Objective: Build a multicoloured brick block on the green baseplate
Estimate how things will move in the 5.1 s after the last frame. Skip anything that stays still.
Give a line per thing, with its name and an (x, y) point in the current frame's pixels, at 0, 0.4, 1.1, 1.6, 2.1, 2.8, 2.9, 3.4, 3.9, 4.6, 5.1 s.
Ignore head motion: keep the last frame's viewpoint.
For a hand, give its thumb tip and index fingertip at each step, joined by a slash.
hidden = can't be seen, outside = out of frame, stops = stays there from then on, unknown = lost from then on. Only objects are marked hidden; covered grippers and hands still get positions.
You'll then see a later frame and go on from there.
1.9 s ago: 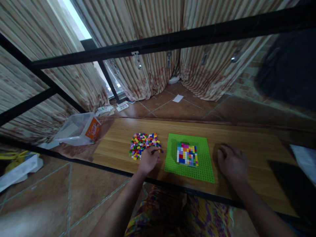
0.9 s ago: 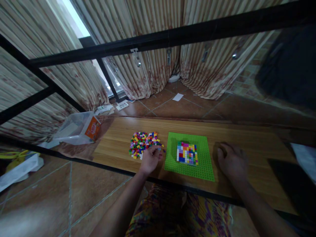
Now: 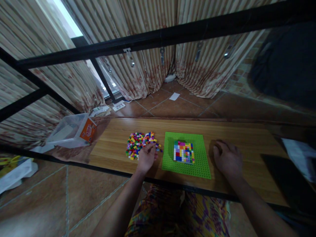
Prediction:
small dark green brick: hidden (161, 151) (174, 145) (175, 144) (177, 143) (176, 142) (176, 142) (176, 143) (176, 143) (176, 143) hidden
small light blue brick: hidden hidden hidden hidden hidden hidden hidden hidden (160, 151) (165, 148) (176, 146)
left hand: (157, 146)/(157, 144) (158, 146)/(159, 145) (174, 146)/(174, 146) (174, 147)/(177, 146) (176, 146)/(177, 144) (177, 147)/(178, 140) (177, 147)/(178, 140) (174, 146)/(172, 139) (157, 152)/(160, 149) (164, 150)/(168, 150) (174, 148)/(179, 149)

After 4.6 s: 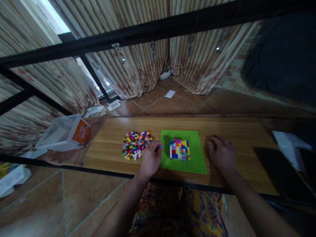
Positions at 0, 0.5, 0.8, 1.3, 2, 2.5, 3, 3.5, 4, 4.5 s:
small light blue brick: (160, 146) (172, 144) (172, 144) (172, 142) (172, 140) hidden hidden hidden hidden hidden
small dark blue brick: hidden hidden hidden hidden hidden (158, 149) (163, 146) (175, 143) stops
left hand: (160, 148)/(164, 149) (170, 146)/(175, 147) (171, 146)/(175, 147) (172, 144)/(172, 143) (174, 144)/(173, 139) (155, 150)/(159, 149) (162, 147)/(165, 148) (173, 144)/(177, 144) (173, 144)/(176, 144) (172, 147)/(174, 139)

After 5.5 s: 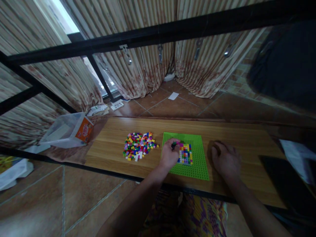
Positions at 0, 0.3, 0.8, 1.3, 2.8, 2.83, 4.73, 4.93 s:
small yellow brick: (158, 146) (158, 146) (158, 146) (159, 146) (177, 148) (177, 149) hidden hidden
left hand: (179, 146)/(181, 143) (179, 148)/(179, 141) (153, 147)/(159, 145) (159, 147)/(162, 148) (174, 150)/(178, 149) (174, 150)/(178, 149) (125, 145)/(126, 140) (112, 145)/(113, 140)
right hand: (214, 149)/(214, 144) (214, 149)/(214, 144) (214, 148)/(215, 144) (214, 148)/(214, 144) (214, 148)/(214, 144) (214, 148)/(214, 144) (218, 148)/(217, 146) (191, 144)/(191, 139)

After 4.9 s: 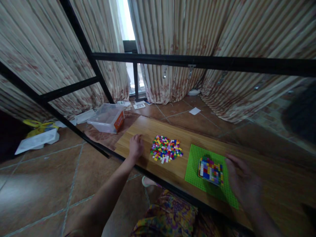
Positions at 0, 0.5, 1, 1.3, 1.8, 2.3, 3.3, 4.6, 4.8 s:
small white brick: hidden hidden hidden (176, 156) (178, 157) (201, 161) (208, 157) (208, 158) hidden
right hand: (229, 163)/(226, 158) (175, 150)/(172, 148) (163, 152)/(161, 152) (177, 156)/(174, 155) (179, 157)/(176, 157) (206, 163)/(202, 162) (210, 158)/(206, 157) (212, 158)/(207, 158) (225, 157)/(221, 157)

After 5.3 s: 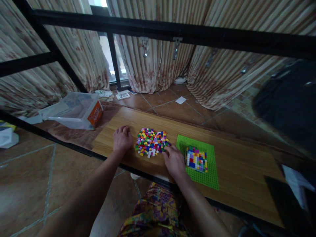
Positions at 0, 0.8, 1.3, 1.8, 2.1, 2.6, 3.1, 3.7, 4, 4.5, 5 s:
small green brick: (163, 151) (205, 150) (197, 148) (197, 149) (197, 149) hidden hidden hidden hidden hidden hidden
small red brick: hidden hidden hidden hidden hidden hidden hidden (162, 154) (162, 153) (200, 154) (199, 149)
right hand: (165, 152)/(162, 150) (205, 151)/(203, 150) (198, 149)/(196, 149) (197, 149)/(195, 149) (196, 149)/(195, 149) (200, 150)/(199, 148) (166, 152)/(159, 151) (164, 155)/(161, 156) (164, 155)/(160, 157) (202, 156)/(199, 154) (201, 150)/(198, 150)

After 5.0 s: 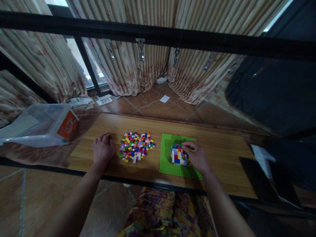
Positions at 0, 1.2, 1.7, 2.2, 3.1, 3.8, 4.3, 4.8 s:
small pale brick: hidden hidden hidden hidden hidden (149, 151) (152, 150) (184, 148)
right hand: (183, 146)/(181, 146) (189, 146)/(187, 144) (155, 148)/(152, 146) (151, 154)/(150, 155) (150, 156)/(148, 157) (150, 151)/(149, 153) (152, 151)/(151, 151) (186, 150)/(184, 148)

